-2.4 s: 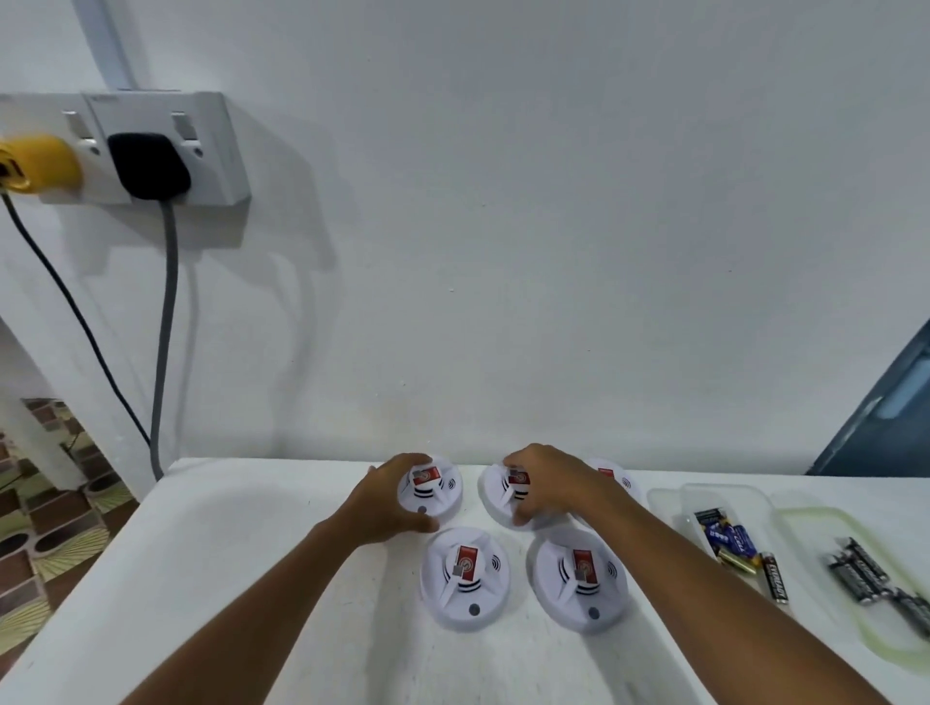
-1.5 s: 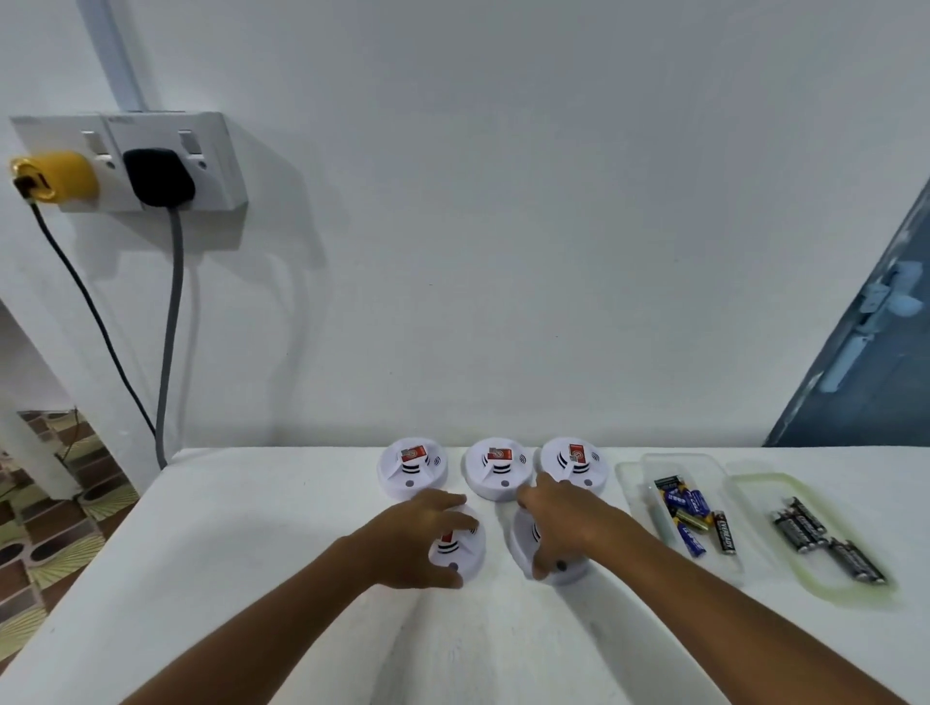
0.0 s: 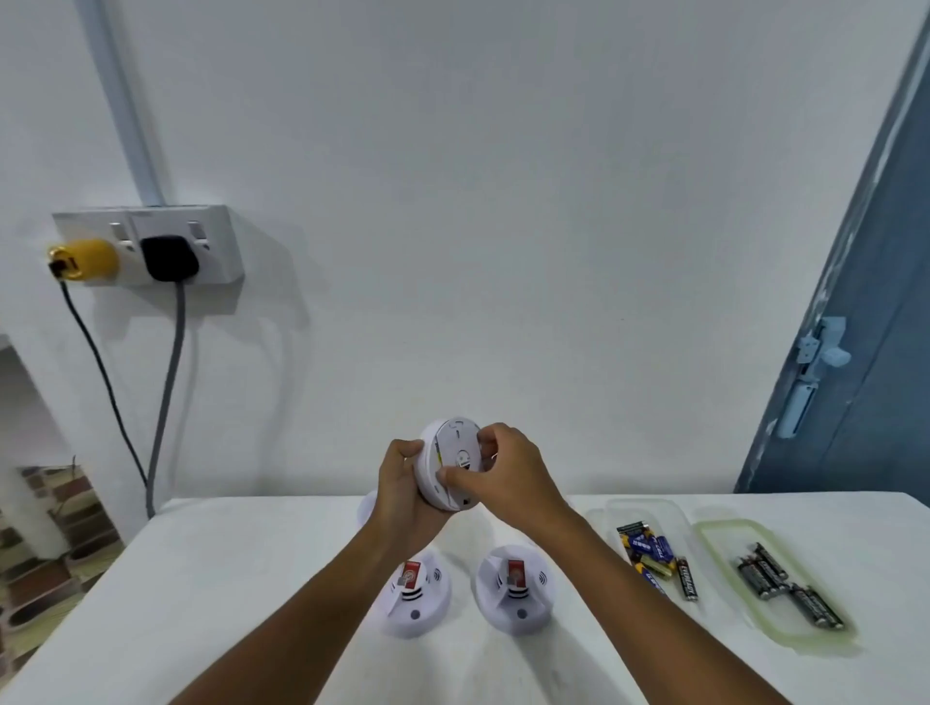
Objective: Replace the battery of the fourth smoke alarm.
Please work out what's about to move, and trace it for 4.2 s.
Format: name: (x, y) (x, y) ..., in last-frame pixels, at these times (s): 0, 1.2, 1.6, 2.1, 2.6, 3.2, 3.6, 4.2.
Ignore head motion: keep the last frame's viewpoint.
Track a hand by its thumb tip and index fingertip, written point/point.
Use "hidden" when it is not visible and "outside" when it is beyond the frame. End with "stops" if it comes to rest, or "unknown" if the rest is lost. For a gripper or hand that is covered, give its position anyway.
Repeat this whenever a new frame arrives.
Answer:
white round smoke alarm: (448, 464) (322, 541) (351, 524) (629, 497) (758, 504) (757, 520) (761, 524) (757, 513)
white plastic mounting plate: (459, 461) outside outside stops
red AA battery: hidden (332, 566) (361, 549) (652, 521) (784, 524) (783, 540) (786, 544) (797, 511)
red AA battery: hidden (333, 553) (360, 536) (635, 510) (761, 515) (762, 530) (764, 533) (761, 525)
left hand: (423, 443)/(467, 434) (293, 519)/(335, 505) (326, 504)/(370, 489) (612, 477)/(623, 463) (729, 488)/(746, 472) (721, 491)/(749, 488) (726, 495)/(754, 492) (720, 487)/(749, 482)
right hand: (439, 472)/(471, 439) outside/(374, 681) (390, 681)/(387, 620) (714, 516)/(707, 500) (805, 543)/(790, 518) (773, 536)/(778, 534) (766, 538)/(774, 537) (767, 513)/(780, 534)

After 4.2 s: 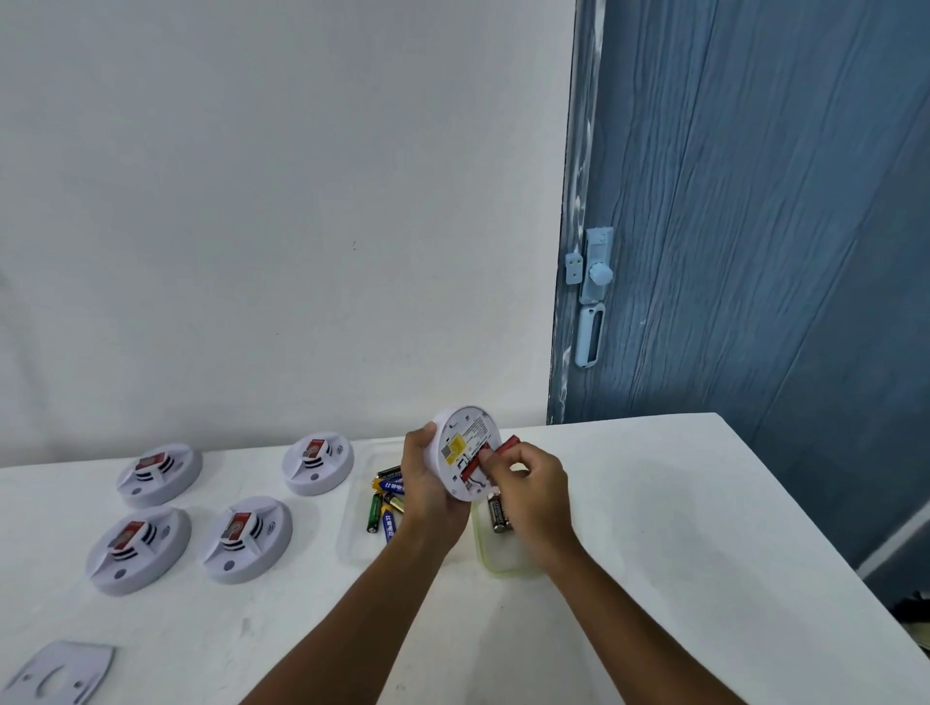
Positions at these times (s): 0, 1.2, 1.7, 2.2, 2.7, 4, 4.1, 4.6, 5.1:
white round smoke alarm: (465, 452) (420, 446) (427, 447) (432, 447) (425, 444) (305, 470) (298, 471) (297, 456) (305, 446)
red AA battery: (503, 448) (479, 512) stops
red AA battery: (474, 464) (433, 455) (443, 457) hidden hidden (524, 479) stops
black Eveready AA battery: (418, 522) (418, 522) (418, 522) (418, 522) (418, 522) (418, 522) (409, 512) (352, 457) (326, 466)
left hand: (435, 427)/(471, 420) (389, 422)/(429, 414) (402, 421)/(443, 424) (407, 419)/(442, 425) (398, 418)/(438, 421) (271, 443)/(314, 432) (262, 442)/(306, 432) (264, 427)/(311, 418) (271, 416)/(323, 410)
right hand: (485, 451)/(491, 472) (449, 456)/(449, 440) (430, 460)/(441, 447) (435, 461)/(439, 462) (434, 465)/(424, 446) (419, 488)/(403, 486) (425, 500)/(409, 506) (332, 479)/(344, 439) (328, 466)/(329, 439)

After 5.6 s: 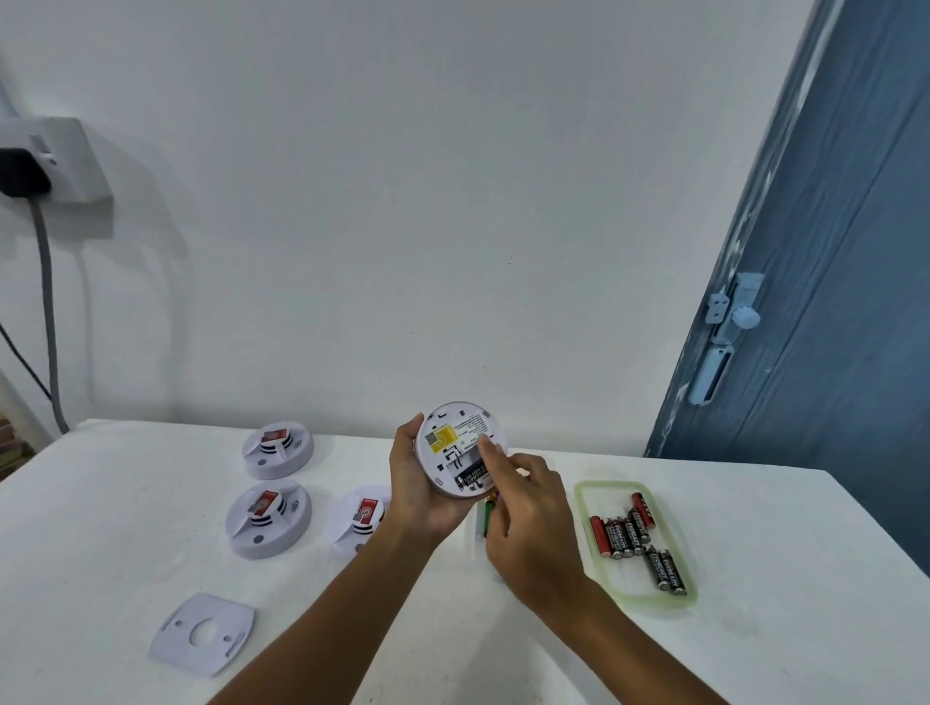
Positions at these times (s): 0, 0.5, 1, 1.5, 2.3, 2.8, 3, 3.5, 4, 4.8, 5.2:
white round smoke alarm: (461, 449) (467, 450) (467, 451) (446, 463) (437, 467) (429, 454) (433, 455) (437, 453) (447, 451) (452, 442) (457, 443)
black Eveready AA battery: (472, 472) (475, 474) (475, 474) (458, 485) (449, 485) (444, 472) (446, 473) (450, 473) (463, 472) (472, 463) (477, 458)
black Eveready AA battery: (504, 481) (504, 481) (504, 481) (504, 481) (504, 481) (505, 449) (487, 444) (453, 454) (473, 452) stops
left hand: (432, 418)/(476, 420) (442, 415)/(488, 418) (442, 419)/(485, 423) (423, 429)/(466, 430) (413, 433)/(452, 432) (403, 422)/(442, 417) (408, 423)/(449, 419) (411, 421)/(455, 421) (415, 421)/(461, 417) (424, 413)/(467, 417) (424, 412)/(469, 413)
right hand: (507, 496)/(488, 433) (503, 475)/(482, 452) (482, 486)/(480, 458) (539, 443)/(526, 419) (532, 479)/(523, 488) (517, 451)/(513, 442) (500, 452)/(494, 439) (469, 454)/(467, 426) (484, 461)/(489, 448) (451, 467)/(461, 449) (451, 464)/(473, 449)

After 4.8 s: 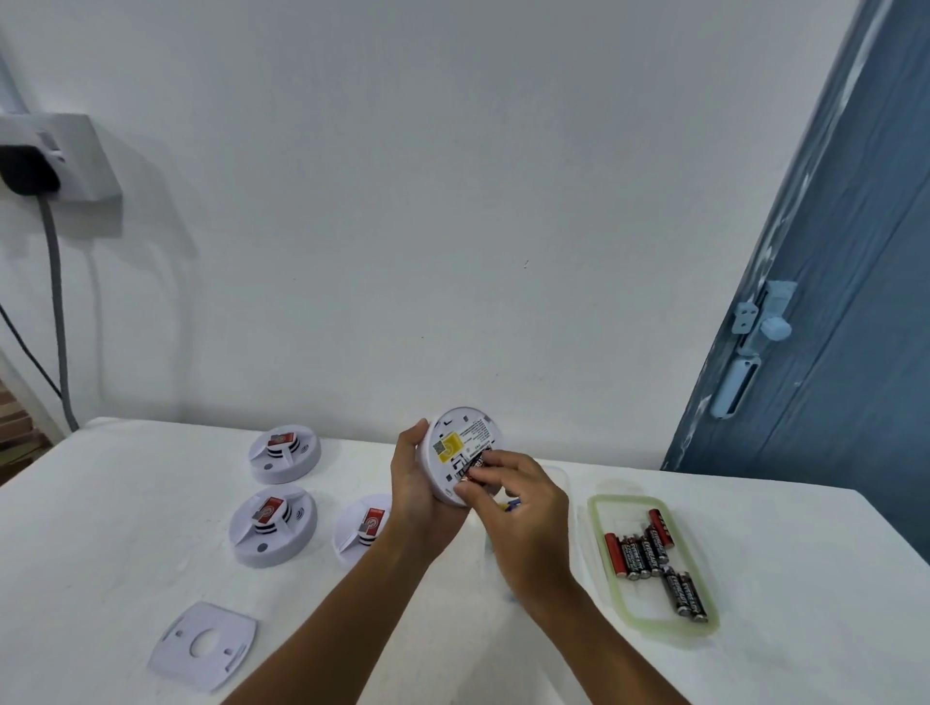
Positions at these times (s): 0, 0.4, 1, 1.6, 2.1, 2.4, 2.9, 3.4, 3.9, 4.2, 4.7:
white round smoke alarm: (462, 455) (468, 455) (474, 467) (391, 511) (103, 576) (20, 625) (1, 643) outside (11, 645) (20, 645) (43, 640)
white plastic mounting plate: (203, 644) (203, 644) (203, 644) (203, 644) (203, 644) (193, 639) (70, 616) (49, 626) (49, 628) (53, 629) (63, 632)
black Eveready AA battery: (483, 477) (488, 473) (484, 495) (411, 532) (129, 593) (43, 641) (12, 673) hidden hidden hidden hidden
black Eveready AA battery: (478, 462) (482, 463) (478, 482) (403, 519) (123, 580) (43, 626) (9, 655) hidden hidden hidden hidden
left hand: (433, 424)/(478, 428) (434, 422)/(481, 424) (440, 435)/(492, 437) (360, 479)/(409, 472) (56, 550)/(131, 520) outside/(85, 565) outside/(91, 577) outside/(84, 590) outside/(103, 581) outside/(110, 583) outside/(126, 581)
right hand: (461, 482)/(471, 463) (460, 480)/(484, 465) (479, 472)/(501, 448) (471, 485)/(473, 473) (222, 617)/(222, 598) (171, 682)/(192, 623) (19, 656)/(80, 590) outside/(75, 605) outside/(65, 588) outside/(70, 599) (21, 656)/(84, 613)

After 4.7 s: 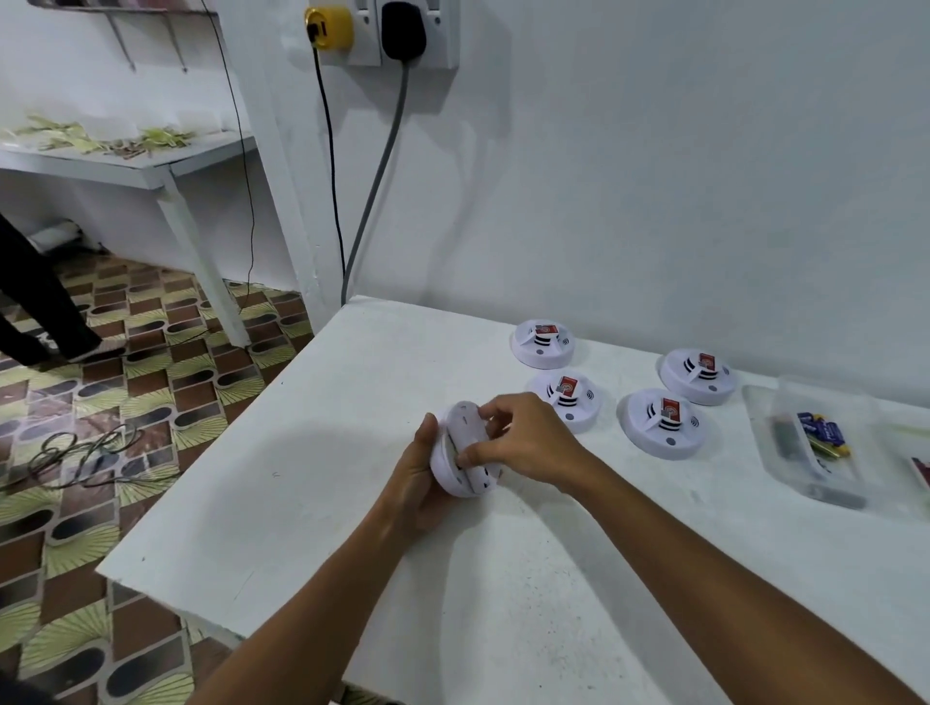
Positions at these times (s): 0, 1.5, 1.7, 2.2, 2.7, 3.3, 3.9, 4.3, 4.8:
white round smoke alarm: (462, 449) (594, 480) stops
left hand: (450, 416)/(488, 420) (555, 470)/(567, 447) stops
right hand: (457, 456)/(475, 436) (585, 520)/(599, 460) (584, 519)/(600, 460) (585, 518)/(602, 461) (626, 479)/(605, 463) (634, 480)/(607, 464) stops

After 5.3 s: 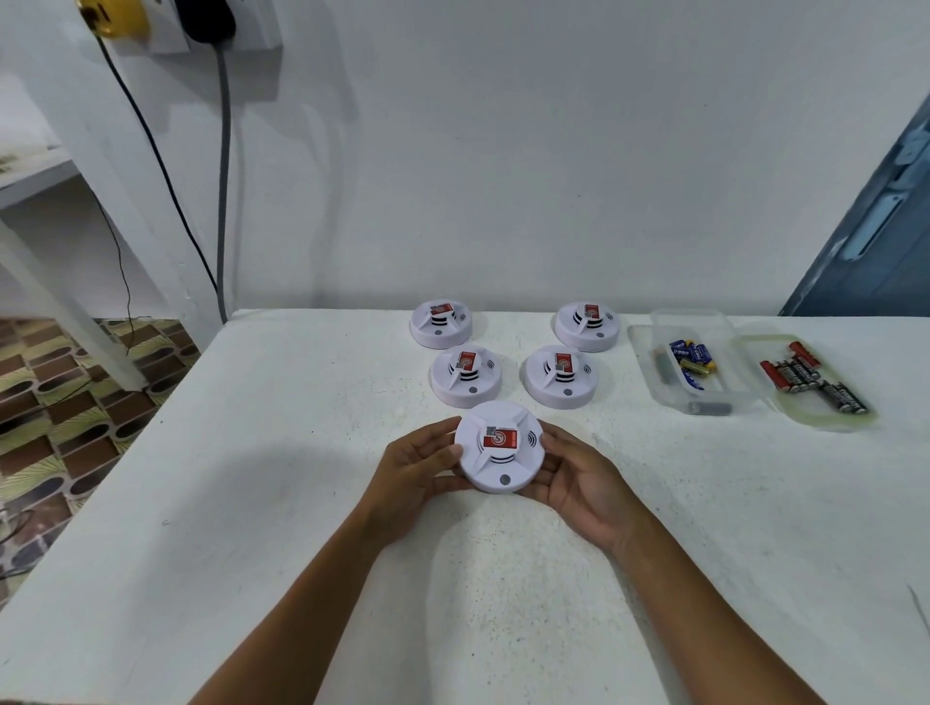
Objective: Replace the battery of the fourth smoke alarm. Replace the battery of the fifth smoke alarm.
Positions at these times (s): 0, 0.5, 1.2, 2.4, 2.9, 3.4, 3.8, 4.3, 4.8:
white round smoke alarm: (498, 446) (499, 442) (499, 440) (510, 310) (507, 323) stops
white round smoke alarm: (586, 326) (586, 326) (586, 326) (586, 326) (586, 326) (586, 326) (587, 333) (685, 253) (703, 266)
left hand: (457, 447)/(469, 422) (461, 442)/(472, 421) (460, 440)/(469, 421) (451, 312)/(450, 284) (450, 337)/(447, 302) (546, 303)/(547, 273) (619, 340)/(612, 309) (692, 214)/(710, 213) (735, 227)/(719, 217)
right hand: (536, 436)/(513, 427) (534, 433)/(511, 426) (534, 428)/(510, 422) (506, 334)/(504, 288) (499, 341)/(500, 304) (583, 279)/(587, 259) (695, 295)/(693, 278) (725, 259)/(722, 237) (719, 267)/(720, 237)

